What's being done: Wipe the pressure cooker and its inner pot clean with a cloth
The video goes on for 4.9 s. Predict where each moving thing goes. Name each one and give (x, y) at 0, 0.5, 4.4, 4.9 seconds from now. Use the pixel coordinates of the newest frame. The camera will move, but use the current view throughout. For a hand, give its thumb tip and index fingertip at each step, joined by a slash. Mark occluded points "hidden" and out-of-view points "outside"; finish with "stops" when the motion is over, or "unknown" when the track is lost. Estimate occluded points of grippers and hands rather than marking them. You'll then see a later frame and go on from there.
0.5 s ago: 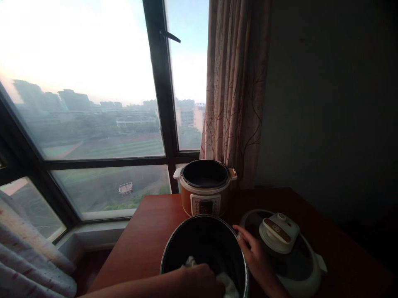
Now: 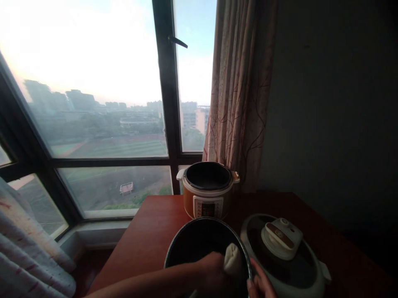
gold inner pot with black interior: (208, 260) (212, 259) hidden (216, 260)
white patterned cloth: (231, 262) (231, 288) (240, 258) (233, 295)
left hand: (226, 287)/(230, 285) outside (233, 286)/(239, 280) outside
right hand: (250, 272)/(245, 254) (247, 242)/(247, 228) unknown

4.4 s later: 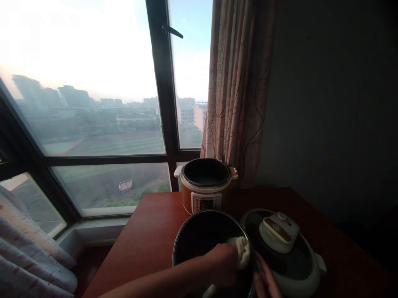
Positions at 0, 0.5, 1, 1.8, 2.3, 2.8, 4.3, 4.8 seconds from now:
white patterned cloth: (238, 252) (231, 289) (233, 245) (219, 233) (216, 259) (228, 238) (231, 260) (220, 249)
left hand: (232, 280)/(237, 274) outside (226, 275)/(232, 268) (234, 271)/(228, 270) (205, 293)/(207, 286) (229, 247)/(234, 241) (230, 275)/(232, 277) (238, 276)/(239, 264)

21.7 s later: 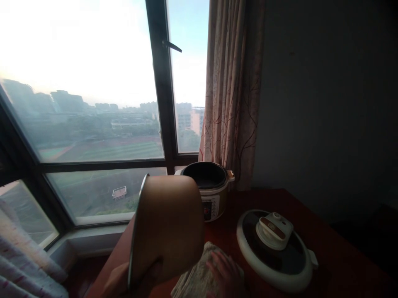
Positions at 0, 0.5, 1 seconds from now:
gold inner pot with black interior: hidden (200, 157) (204, 164)
white patterned cloth: (205, 276) (210, 266) (210, 266)
right hand: (208, 287)/(206, 260) (227, 146)/(226, 150) (219, 159)/(222, 159)

